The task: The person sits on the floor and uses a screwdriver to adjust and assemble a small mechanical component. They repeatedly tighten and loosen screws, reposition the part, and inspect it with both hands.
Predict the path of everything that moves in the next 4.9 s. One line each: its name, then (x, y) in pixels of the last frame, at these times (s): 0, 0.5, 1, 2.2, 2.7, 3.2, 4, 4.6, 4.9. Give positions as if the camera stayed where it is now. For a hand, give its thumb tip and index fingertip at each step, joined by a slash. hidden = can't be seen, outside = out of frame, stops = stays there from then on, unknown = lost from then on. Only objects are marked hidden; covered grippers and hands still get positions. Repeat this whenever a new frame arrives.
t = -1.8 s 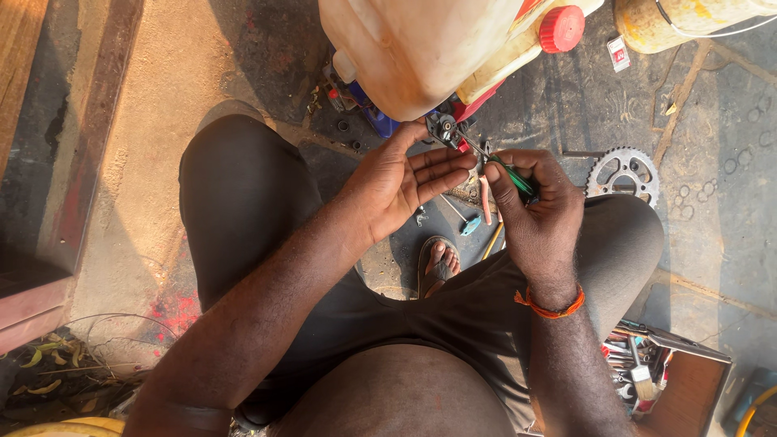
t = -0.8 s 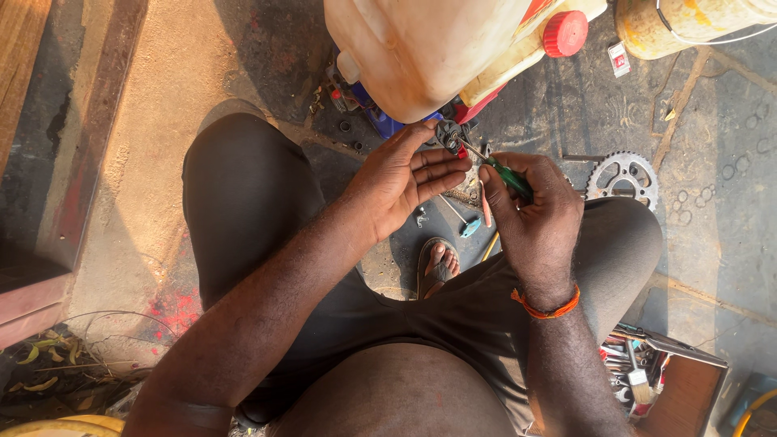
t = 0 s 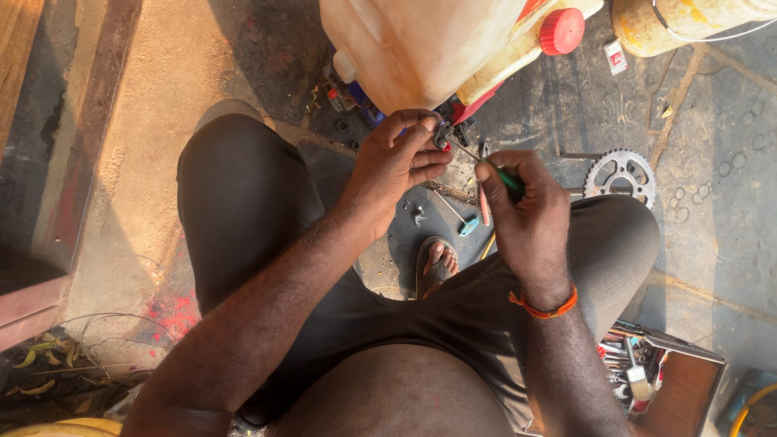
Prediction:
green-handled screwdriver: (490, 169) (479, 162) (479, 165) (490, 175) (487, 174) (491, 173) (495, 172) (506, 161) (504, 189)
black valve part with red tab: (442, 136) (443, 136) (441, 138) (444, 139) (443, 135) (463, 129) (446, 114) (458, 129) (465, 143)
left hand: (429, 121)/(435, 121) (430, 122)/(434, 123) (431, 126)/(436, 125) (433, 127)/(438, 124) (431, 124)/(437, 121) (450, 130)/(470, 105) (427, 115)/(444, 98) (427, 123)/(449, 116) (452, 143)/(460, 133)
right hand: (477, 168)/(490, 163) (482, 166)/(486, 166) (487, 163)/(488, 172) (478, 175)/(487, 177) (477, 173)/(483, 173) (507, 160)/(477, 182) (511, 163)/(484, 175) (504, 167)/(495, 172) (502, 162)/(492, 159)

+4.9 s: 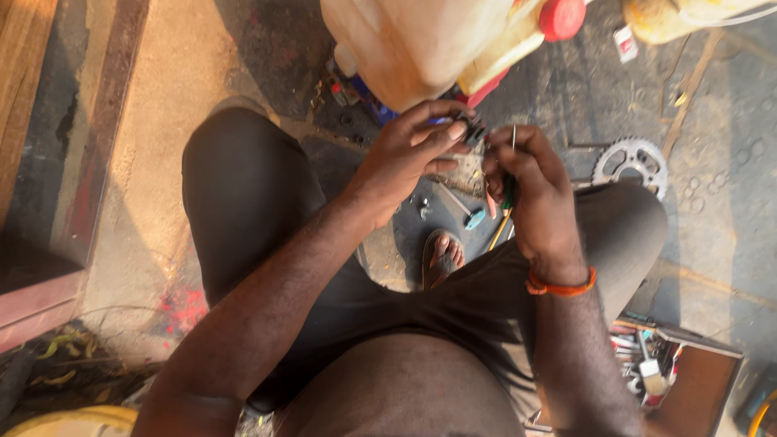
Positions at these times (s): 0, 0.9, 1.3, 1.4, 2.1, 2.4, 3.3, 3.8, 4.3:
green-handled screwdriver: (510, 176) (544, 168) (574, 177) (578, 191) (587, 185) (606, 179) (523, 184) (526, 175) (518, 189)
black valve part with red tab: (470, 130) (526, 126) (554, 140) (554, 156) (566, 153) (594, 141) (488, 155) (490, 147) (474, 173)
silver metal carburetor body: hidden hidden hidden hidden hidden (477, 168) (458, 162) (452, 157) (439, 174)
left hand: (457, 130)/(465, 121) (473, 155)/(467, 138) (401, 192)/(411, 164) (391, 201)/(406, 169) (456, 204)/(438, 174) (509, 131)/(500, 134) (450, 117)/(460, 141) (442, 116)/(459, 132) (441, 136)/(448, 162)
right hand: (508, 148)/(498, 145) (518, 145)/(524, 126) (550, 161)/(550, 148) (553, 178)/(554, 163) (562, 171)/(567, 155) (589, 165)/(594, 144) (476, 183)/(498, 155) (482, 175)/(500, 148) (475, 194)/(480, 152)

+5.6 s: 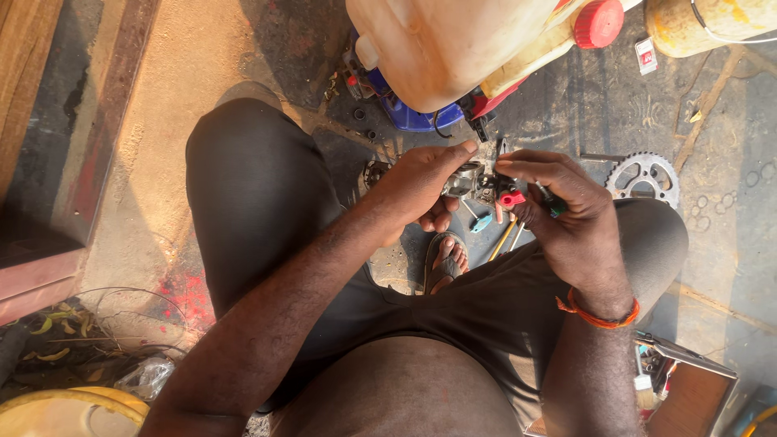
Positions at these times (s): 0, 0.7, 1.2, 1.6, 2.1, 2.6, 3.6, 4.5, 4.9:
black valve part with red tab: (503, 191) (487, 193) (501, 192) (514, 180) (512, 177) (512, 181) (520, 204) (523, 199) (515, 203)
silver metal carburetor body: (461, 181) (455, 183) (467, 176) (492, 174) (491, 174) (493, 179) (503, 194) stops
left hand: (466, 144)/(469, 181) (458, 156)/(459, 184) (467, 142)/(470, 167) (477, 141)/(481, 139) (481, 145)/(480, 138) (484, 150)/(485, 141) (493, 166)/(498, 152) stops
right hand: (506, 200)/(501, 165) (503, 209)/(492, 174) (515, 208)/(524, 153) (529, 183)/(516, 166) (516, 192)/(510, 168) (519, 193)/(513, 189) (540, 176)/(509, 198) (544, 174)/(513, 201) (533, 175)/(502, 198)

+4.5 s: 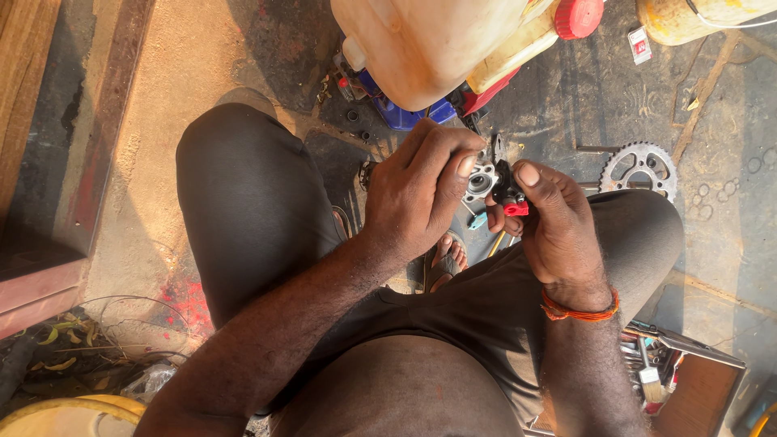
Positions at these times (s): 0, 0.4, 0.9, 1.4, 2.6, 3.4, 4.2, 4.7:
green-handled screwdriver: hidden hidden hidden (528, 181) (516, 197) (509, 199) (531, 195) hidden
black valve part with red tab: (510, 193) (503, 197) (505, 200) (494, 191) (487, 173) (487, 169) (459, 188) (441, 169)
silver metal carburetor body: (480, 182) (483, 186) (483, 189) (479, 180) (469, 171) (463, 169) (456, 172) (431, 159)
left hand: (470, 155)/(474, 141) (474, 158)/(479, 144) (474, 161)/(479, 147) (470, 152)/(474, 140) (450, 135)/(462, 140) (441, 128)/(459, 137) (455, 108)/(468, 153) (422, 101)/(442, 137)
right hand: (529, 168)/(501, 195) (519, 169)/(490, 193) (522, 170)/(494, 193) (509, 179)/(504, 194) (480, 197)/(489, 172) (474, 193)/(491, 161) (498, 184)/(503, 167) (465, 131)/(467, 134)

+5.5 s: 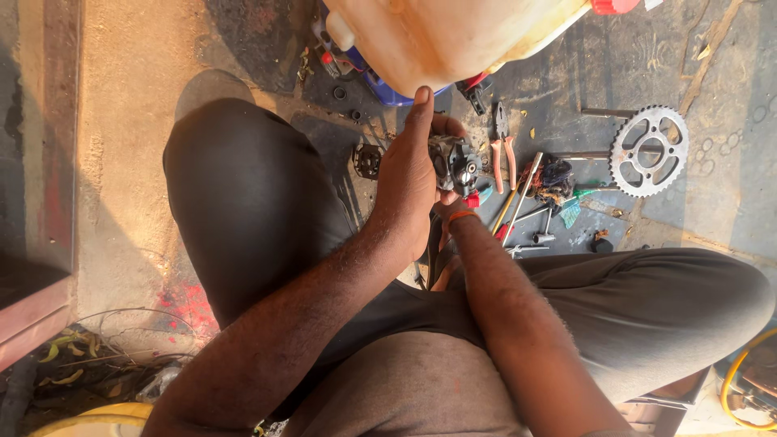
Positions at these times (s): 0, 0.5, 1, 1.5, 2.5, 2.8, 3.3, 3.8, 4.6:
black valve part with red tab: (464, 170) (464, 191) (458, 189) (446, 191) (448, 189) (447, 188) (444, 188) (459, 189) (461, 178)
silver metal carburetor body: (448, 160) (457, 176) (454, 175) (439, 177) (441, 174) (441, 172) (437, 173) (452, 173) (455, 162)
small metal bracket with adjuster: hidden hidden (571, 115) (491, 154) (461, 164) (462, 164) (459, 155) (473, 159) (476, 148)
left hand: (421, 97)/(454, 136) (458, 127)/(466, 145) (453, 127)/(470, 147) (442, 127)/(460, 150) (434, 121)/(455, 147) (431, 120)/(454, 147) (434, 119)/(451, 148) (445, 121)/(465, 153) (450, 110)/(466, 143)
right hand: (403, 180)/(409, 170) (428, 133)/(420, 128) (554, 116)/(558, 92) (491, 172)/(486, 138) (474, 186)/(477, 149) (476, 186)/(476, 147) (488, 152)/(488, 133) (448, 175)/(465, 165) (459, 127)/(451, 106)

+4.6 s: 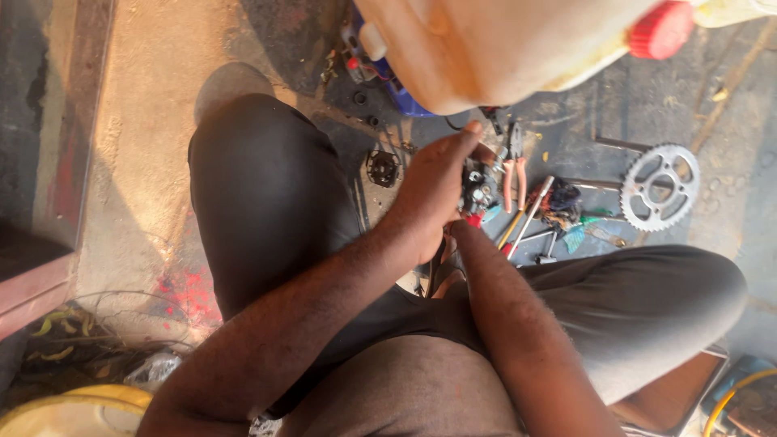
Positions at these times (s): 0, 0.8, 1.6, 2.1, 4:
black valve part with red tab: (477, 197) (466, 192) (459, 186) (462, 187) (487, 202)
silver metal carburetor body: (472, 181) (463, 176) (454, 170) (458, 171) (484, 187)
small metal bracket with adjuster: (495, 169) (481, 158) (470, 150) (475, 156) (509, 175)
left hand: (474, 129)/(486, 163) (467, 132)/(473, 155) (454, 125)/(464, 147) (456, 120)/(463, 148) (493, 133)/(500, 162)
right hand: (478, 145)/(472, 124) (526, 223)/(517, 207) (484, 204)/(483, 190) (479, 205)/(484, 191) (491, 120)/(486, 115)

